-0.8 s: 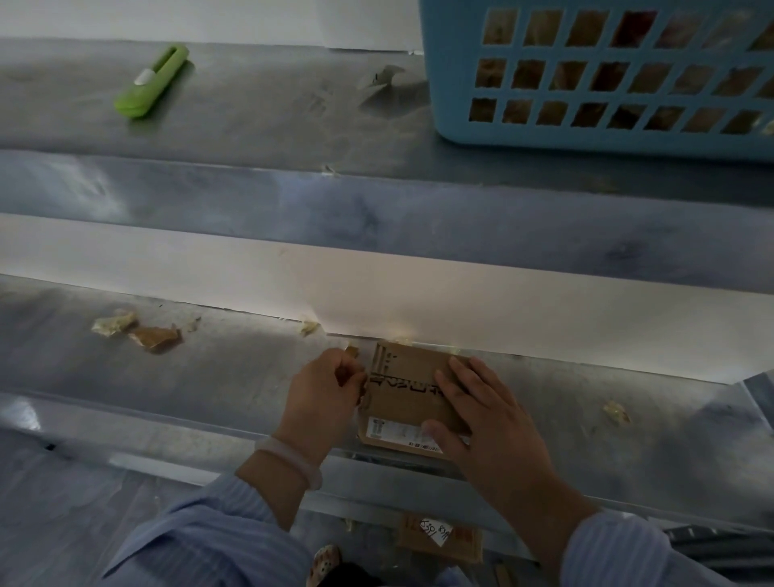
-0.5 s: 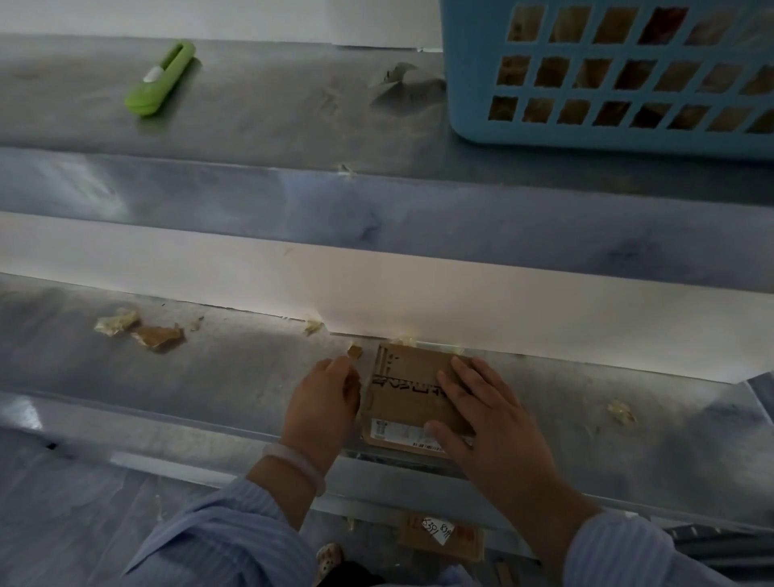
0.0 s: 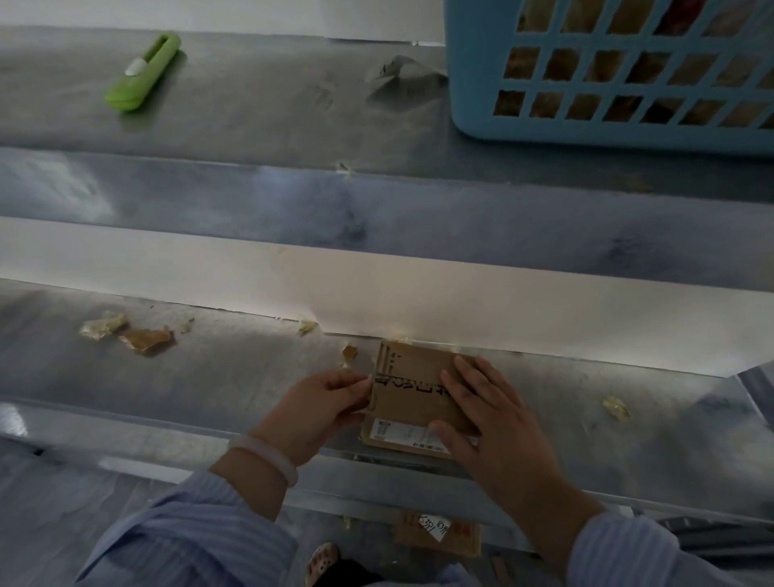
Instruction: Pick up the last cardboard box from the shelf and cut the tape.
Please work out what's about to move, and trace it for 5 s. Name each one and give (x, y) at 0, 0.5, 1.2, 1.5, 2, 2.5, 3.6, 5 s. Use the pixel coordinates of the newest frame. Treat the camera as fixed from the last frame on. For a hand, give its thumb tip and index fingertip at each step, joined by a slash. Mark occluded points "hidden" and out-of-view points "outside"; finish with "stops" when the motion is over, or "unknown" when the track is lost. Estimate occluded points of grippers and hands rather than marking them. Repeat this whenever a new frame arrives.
small brown cardboard box: (418, 398) (420, 400) (427, 398) (446, 391) (451, 381) (485, 378) (482, 435) (188, 490)
left hand: (368, 384)/(379, 383) (366, 385)/(367, 384) (317, 354)/(306, 339) (408, 389)/(412, 381) (452, 387)/(406, 326) (403, 373)/(430, 324) (483, 464)/(468, 405) (112, 513)/(101, 475)
right hand: (437, 419)/(443, 366) (437, 421)/(444, 369) (446, 427)/(448, 379) (453, 423)/(464, 415) (468, 391)/(479, 344) (555, 391)/(548, 328) (512, 447)/(529, 420) (261, 481)/(289, 474)

